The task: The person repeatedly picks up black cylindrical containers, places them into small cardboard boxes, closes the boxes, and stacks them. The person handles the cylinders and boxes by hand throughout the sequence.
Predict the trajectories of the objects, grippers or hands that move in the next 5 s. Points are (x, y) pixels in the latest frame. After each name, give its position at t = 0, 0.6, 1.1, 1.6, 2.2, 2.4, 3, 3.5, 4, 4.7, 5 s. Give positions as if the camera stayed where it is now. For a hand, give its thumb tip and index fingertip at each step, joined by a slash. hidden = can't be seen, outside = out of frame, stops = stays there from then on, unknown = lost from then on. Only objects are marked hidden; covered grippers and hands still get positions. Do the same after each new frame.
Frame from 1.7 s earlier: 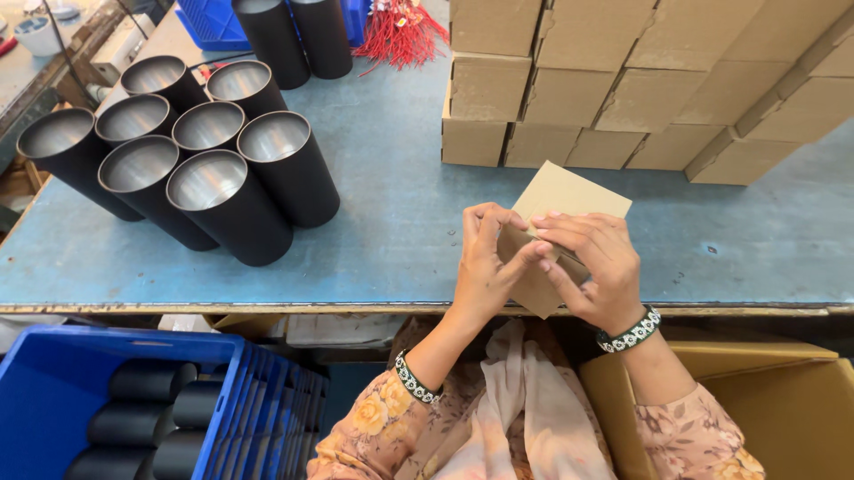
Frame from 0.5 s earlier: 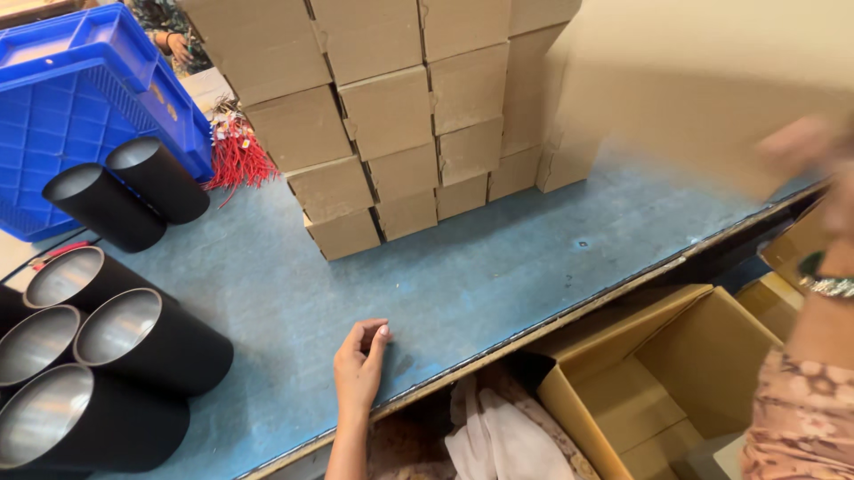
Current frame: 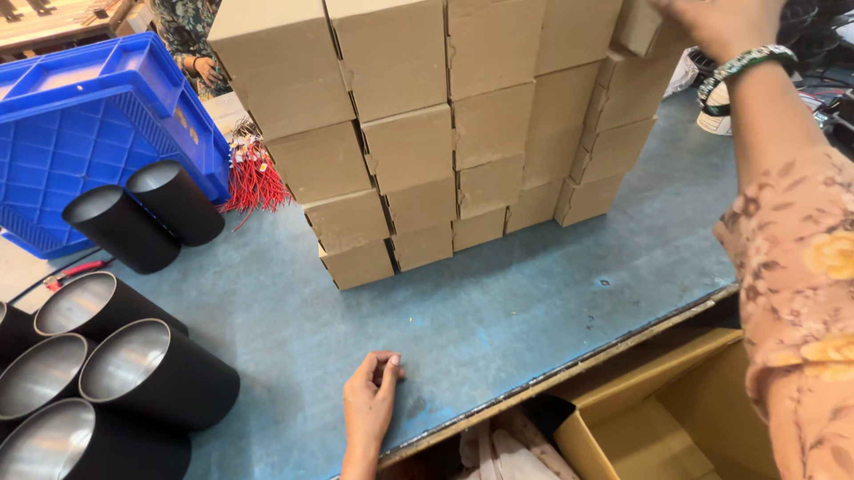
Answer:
small brown cardboard box: hidden outside outside outside (694, 464) (684, 413) (468, 376) (428, 404) (425, 394) stops
left hand: (394, 359)/(396, 359) (390, 352)/(393, 353) (399, 353)/(396, 352) (403, 350)/(399, 348) (406, 348)/(402, 345) (453, 407)/(425, 370) (480, 436)/(386, 348) (467, 416)/(397, 370) (471, 404)/(396, 376) (433, 403)/(390, 365) (443, 384)/(393, 358)
right hand: (670, 9)/(695, 8) (682, 167)/(722, 135) outside outside/(763, 459) (745, 474)/(762, 434) (796, 421)/(742, 382) (545, 325)/(521, 307) (418, 376)/(416, 324) (412, 360)/(401, 324) (419, 347)/(407, 319) (418, 351)/(404, 321)

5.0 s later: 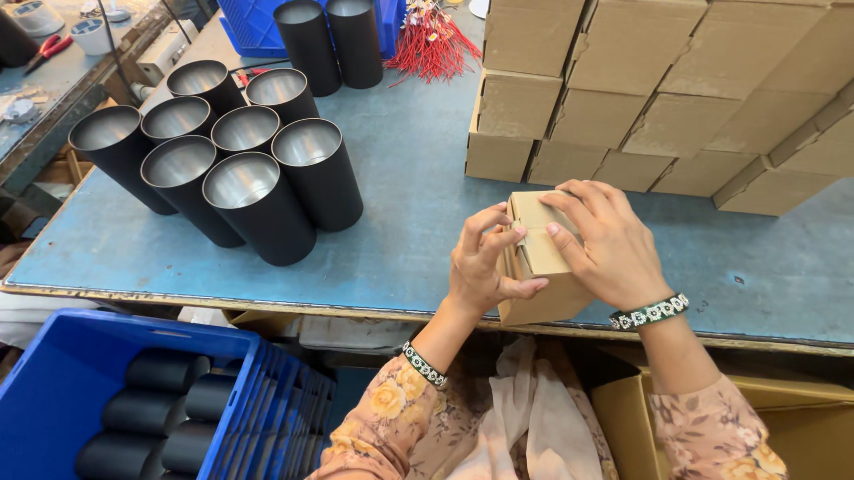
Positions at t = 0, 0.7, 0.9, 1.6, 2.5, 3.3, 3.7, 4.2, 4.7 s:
left hand: (551, 274)/(522, 228) (526, 244)/(525, 213) (523, 247)/(518, 221) (511, 260)/(512, 232) (511, 251)/(511, 216) (519, 282)/(499, 271) (519, 282)/(498, 271) (542, 247)/(541, 208) (498, 186)/(504, 176)
right hand: (551, 229)/(547, 199) (556, 236)/(553, 204) (550, 239)/(544, 206) (547, 238)/(535, 195) (545, 241)/(534, 201) (514, 267)/(519, 184) (664, 125)/(622, 110) (645, 207)/(646, 184) (591, 292)/(569, 227)

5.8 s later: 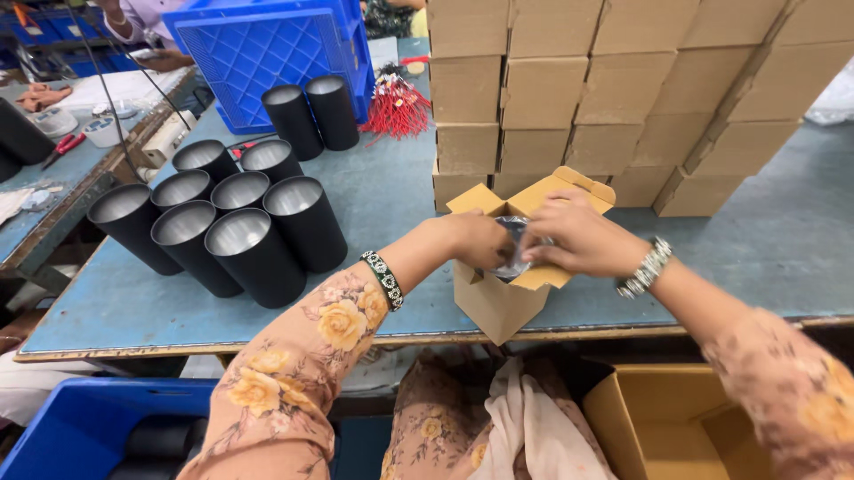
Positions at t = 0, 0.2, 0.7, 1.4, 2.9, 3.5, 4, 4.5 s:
small brown cardboard box: (507, 275) (507, 280) (511, 280) (509, 284) (512, 256) (504, 255) (519, 261) (519, 277)
black cylindrical container: (512, 248) (522, 254) (518, 256) (517, 264) (262, 138) (130, 267) (156, 260) (156, 260)
clear plastic bag: (511, 256) (522, 260) (521, 258) (527, 266) (518, 209) (520, 217) (521, 225) (533, 250)
left hand: (498, 266)/(503, 264) (516, 274)/(522, 271) (490, 250)/(482, 245) (537, 248)/(540, 246) (174, 139)/(143, 123) (137, 264)/(122, 256) (442, 261)/(424, 127) (558, 229)/(561, 221)
right hand: (531, 261)/(531, 255) (547, 278)/(552, 273) (550, 282)/(558, 275) (561, 316)/(617, 260) (505, 292)/(545, 243) (501, 297)/(538, 252) (507, 302)/(537, 267) (499, 303)/(529, 274)

